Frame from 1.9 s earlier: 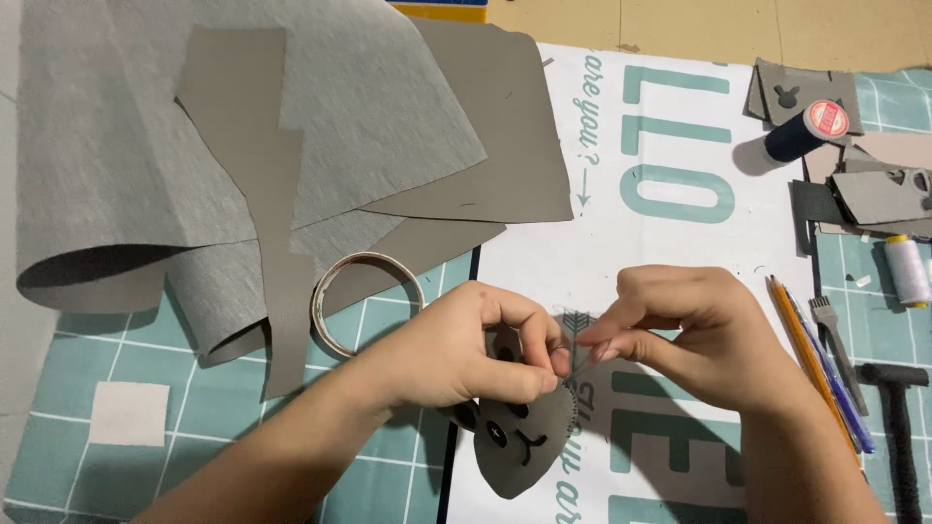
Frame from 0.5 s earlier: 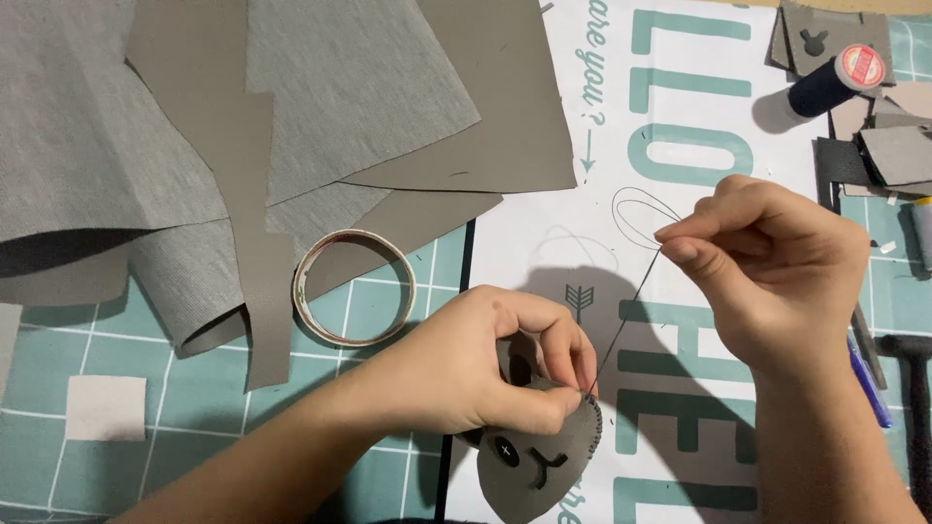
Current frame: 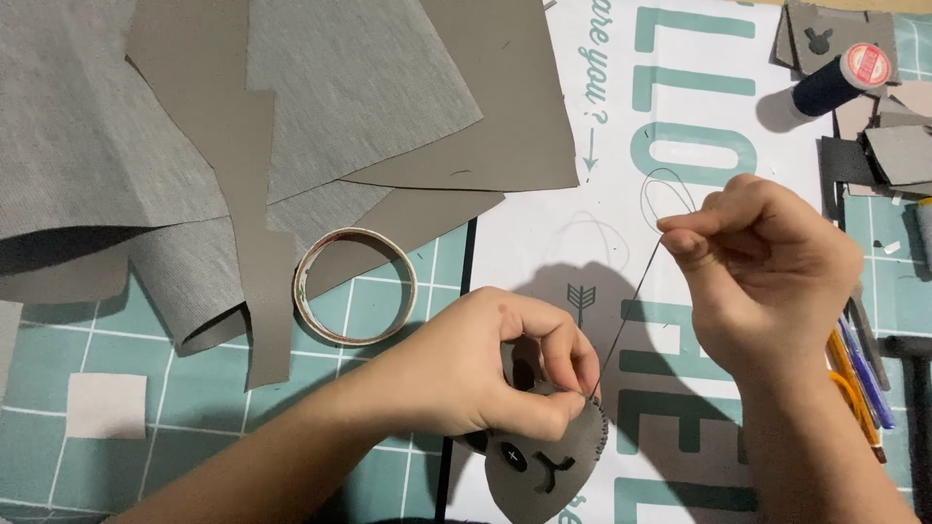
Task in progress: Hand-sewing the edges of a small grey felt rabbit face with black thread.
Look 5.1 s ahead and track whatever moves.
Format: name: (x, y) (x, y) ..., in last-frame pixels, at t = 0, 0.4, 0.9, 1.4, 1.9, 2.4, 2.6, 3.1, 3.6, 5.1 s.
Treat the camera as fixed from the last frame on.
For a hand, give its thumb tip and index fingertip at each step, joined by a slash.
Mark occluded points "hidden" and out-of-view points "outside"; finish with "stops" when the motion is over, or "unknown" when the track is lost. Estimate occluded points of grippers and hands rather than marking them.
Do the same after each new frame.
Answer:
grey felt rabbit face: (543, 448) (541, 453) (538, 370) (526, 347) (531, 346) (529, 312) (526, 292) (528, 261) (531, 298) (552, 313)
needle with black thread: (660, 242) (651, 231) (593, 297) (567, 284) (576, 274) (570, 254) (572, 283) (561, 267) (575, 239) (613, 209)
left hand: (568, 411)/(548, 405) (565, 416)/(548, 405) (561, 323)/(532, 301) (566, 299)/(562, 301) (556, 273)/(551, 280) (545, 275)/(537, 247) (538, 242)/(518, 188) (540, 266)/(524, 234) (538, 318)/(530, 251) (539, 242)/(539, 303)
right hand: (667, 218)/(680, 235) (656, 210)/(666, 222) (607, 335)/(608, 331) (577, 313)/(580, 325) (586, 314)/(580, 317) (577, 290)/(558, 292) (566, 312)/(558, 309) (563, 307)/(559, 302) (567, 267)/(560, 278) (609, 232)/(599, 258)

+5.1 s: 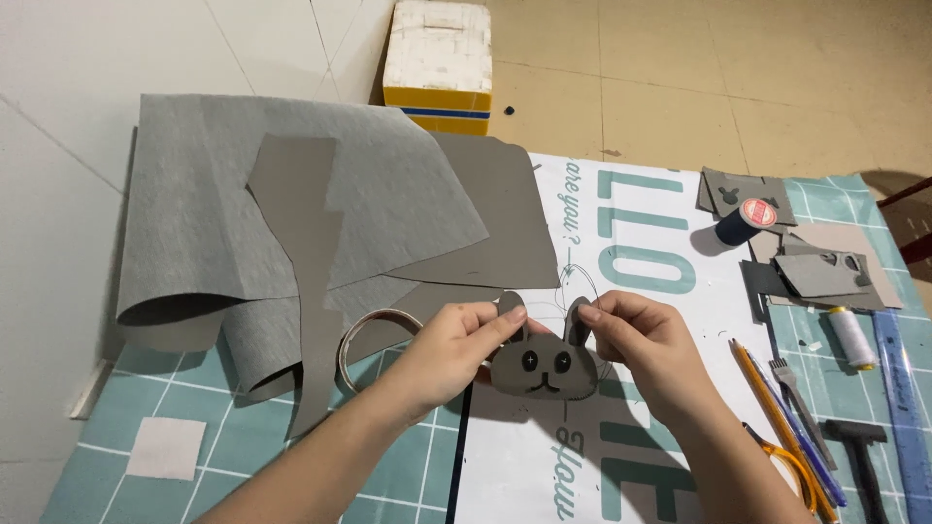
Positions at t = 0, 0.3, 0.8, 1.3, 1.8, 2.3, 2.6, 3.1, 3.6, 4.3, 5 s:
grey felt rabbit face: (543, 367) (542, 363) (534, 358) (531, 331) (529, 394) (520, 390) (534, 369) (549, 359) (558, 353) (559, 352) (527, 407)
needle with black thread: (585, 297) (560, 314) (582, 301) (578, 318) (558, 354) (600, 317) (592, 337) (597, 401) (593, 401) (589, 406) (573, 376)
left hand: (532, 307)/(533, 351) (517, 291)/(541, 333) (527, 362)/(518, 336) (521, 329)/(500, 276) (527, 382)/(520, 354) (540, 353)/(551, 353) (549, 353)/(548, 346) (548, 356)/(550, 370) (553, 355)/(551, 366) (553, 357)/(552, 370) (545, 376)/(550, 376)
right hand: (584, 313)/(578, 333) (567, 331)/(572, 350) (594, 307)/(584, 315) (575, 340)/(570, 333) (569, 387)/(568, 383) (609, 319)/(583, 285) (609, 335)/(604, 347) (612, 387)/(605, 379) (618, 381)/(612, 378) (622, 392)/(607, 381) (603, 352)/(583, 363)

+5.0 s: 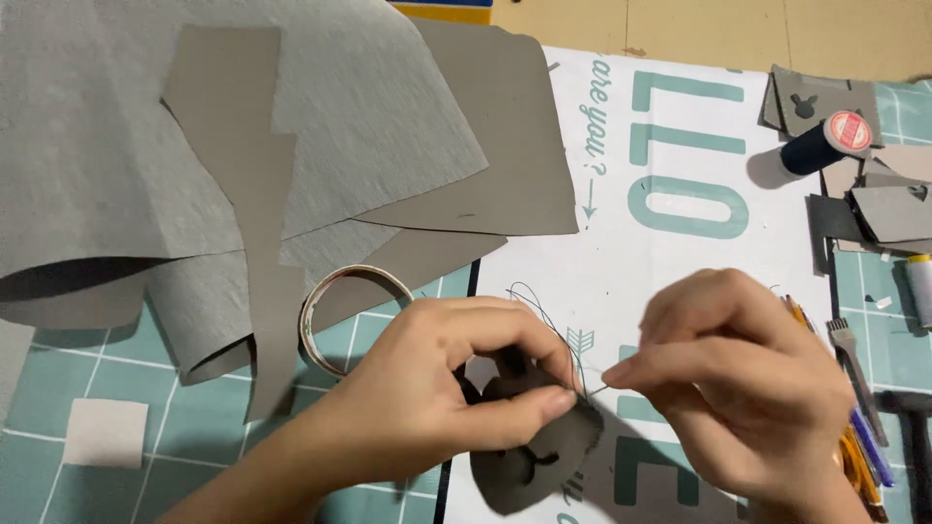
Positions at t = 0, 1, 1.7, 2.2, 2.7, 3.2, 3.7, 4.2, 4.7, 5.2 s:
grey felt rabbit face: (533, 444) (531, 413) (541, 415) (530, 409) (526, 409) (530, 458) (527, 434) (525, 422) (524, 431) (519, 475)
needle with black thread: (599, 389) (564, 327) (564, 335) (555, 319) (554, 329) (583, 289) (580, 376) (586, 356) (659, 360) (716, 311)
left hand: (560, 401)/(567, 395) (554, 344)/(545, 344) (562, 350)/(536, 353) (549, 332)/(531, 336) (553, 353)/(539, 356) (577, 401)/(604, 387) (567, 378)/(579, 370) (554, 377)/(581, 370) (560, 397)/(574, 381) (573, 440)/(585, 435)
right hand: (644, 356)/(613, 371) (576, 346)/(564, 338) (583, 349)/(576, 349) (578, 345)/(560, 332) (585, 321)/(544, 335) (601, 281)/(578, 297) (580, 394)/(578, 360) (598, 343)/(599, 362) (687, 351)/(706, 361) (773, 253)/(836, 232)

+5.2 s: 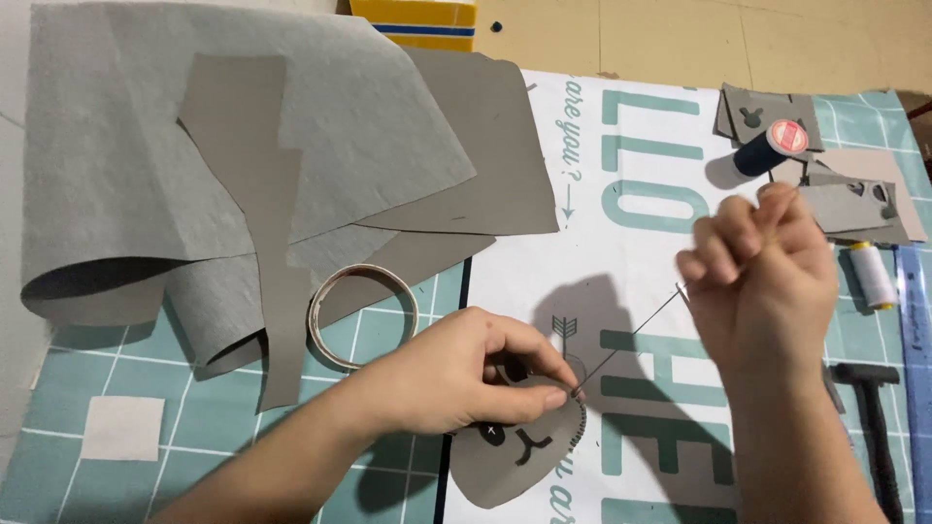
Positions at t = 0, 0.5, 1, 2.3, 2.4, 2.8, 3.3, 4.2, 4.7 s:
grey felt rabbit face: (515, 437) (497, 458) (500, 460) (512, 381) (510, 379) (508, 362) (518, 383) (526, 412) (526, 417)
needle with black thread: (680, 293) (750, 278) (634, 370) (548, 327) (544, 322) (543, 304) (566, 310) (596, 303) (603, 299)
left hand: (560, 402)/(571, 400) (552, 432)/(572, 435) (553, 431)/(576, 427) (544, 341)/(508, 334) (537, 336)/(542, 307) (532, 320)/(541, 290) (549, 342)/(557, 329) (559, 366)/(569, 350) (560, 371)/(575, 368)
right hand: (724, 241)/(770, 218) (855, 207)/(922, 188) outside (554, 335)/(594, 357) (554, 336)/(575, 361) (551, 315)/(582, 342) (567, 307)/(567, 305) (600, 281)/(609, 291) (608, 265)/(618, 287)

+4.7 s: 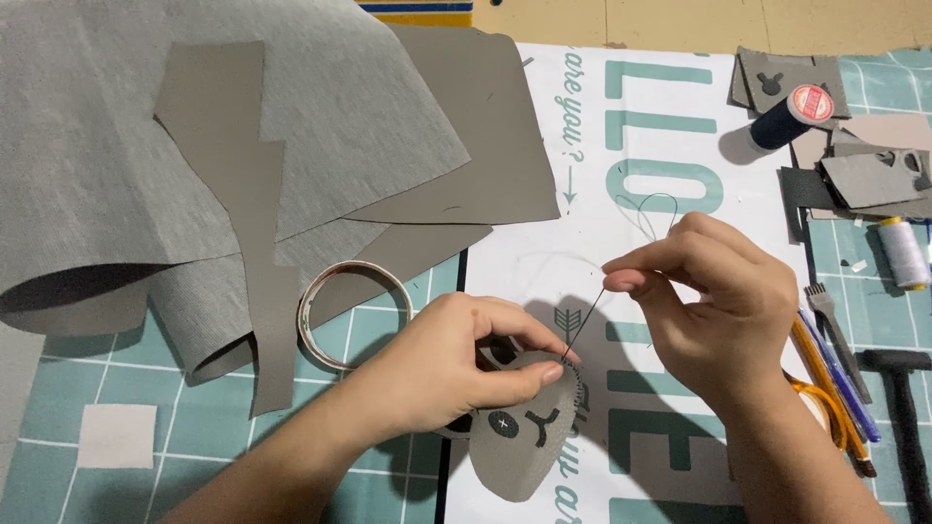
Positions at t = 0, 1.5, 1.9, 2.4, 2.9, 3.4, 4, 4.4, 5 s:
grey felt rabbit face: (521, 421) (530, 372) (525, 328) (517, 365) (560, 333) (541, 318) (522, 352) (524, 352) (546, 361)
needle with black thread: (603, 291) (562, 296) (564, 276) (565, 302) (643, 309) (607, 346) (579, 348) (570, 356) (567, 326)
left hand: (556, 371)/(574, 366) (537, 301)/(541, 304) (523, 275)/(523, 275) (543, 336)/(550, 325) (522, 313)/(561, 331) (525, 331)/(564, 341) (565, 384)/(558, 321) (554, 361)/(554, 339) (534, 293)/(544, 303)
right hand: (608, 254)/(618, 278) (572, 330)/(562, 331) (573, 296)/(571, 306) (573, 315)/(565, 305) (693, 303)/(689, 248) (680, 340)/(628, 346) (605, 375)/(592, 370) (612, 375)/(581, 374) (593, 336)/(587, 327)

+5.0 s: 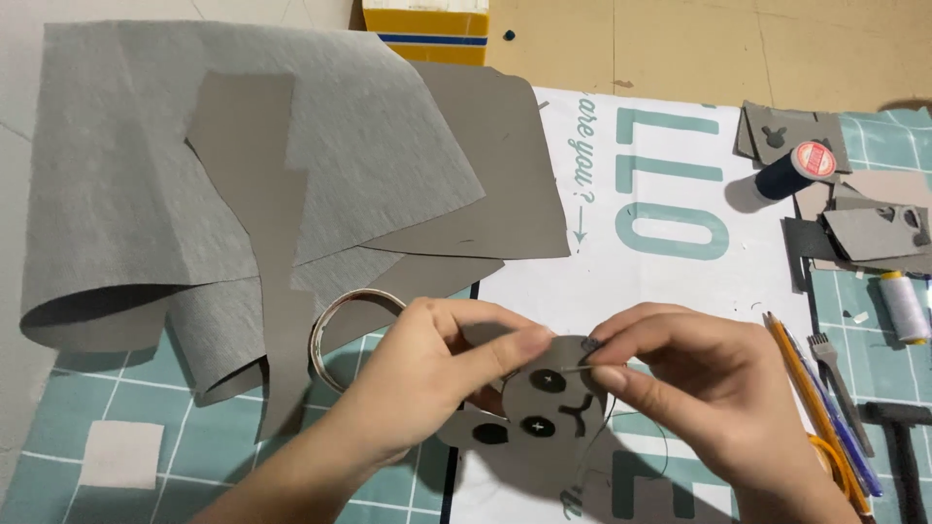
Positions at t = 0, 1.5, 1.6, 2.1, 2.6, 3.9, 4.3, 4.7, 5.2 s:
grey felt rabbit face: (555, 402) (550, 383) (546, 394) (554, 402) (561, 369) (534, 459) (529, 449) (527, 435) (520, 387)
needle with black thread: (577, 368) (593, 368) (586, 384) (635, 383) (622, 430) (580, 402) (568, 382) (560, 363) (543, 332)
left hand: (547, 335)/(554, 343) (547, 366)/(557, 329) (556, 362)/(562, 333) (561, 400)/(576, 382) (571, 403)/(565, 416) (559, 408)/(562, 407) (555, 389)/(544, 396) (549, 367)/(532, 377) (528, 344)/(524, 351)
right hand: (602, 380)/(597, 370) (617, 370)/(611, 360) (607, 380)/(604, 377) (657, 384)/(655, 376) (684, 401)/(630, 410) (594, 394)/(596, 398) (582, 384)/(583, 390) (575, 371)/(567, 371) (537, 339)/(536, 329)

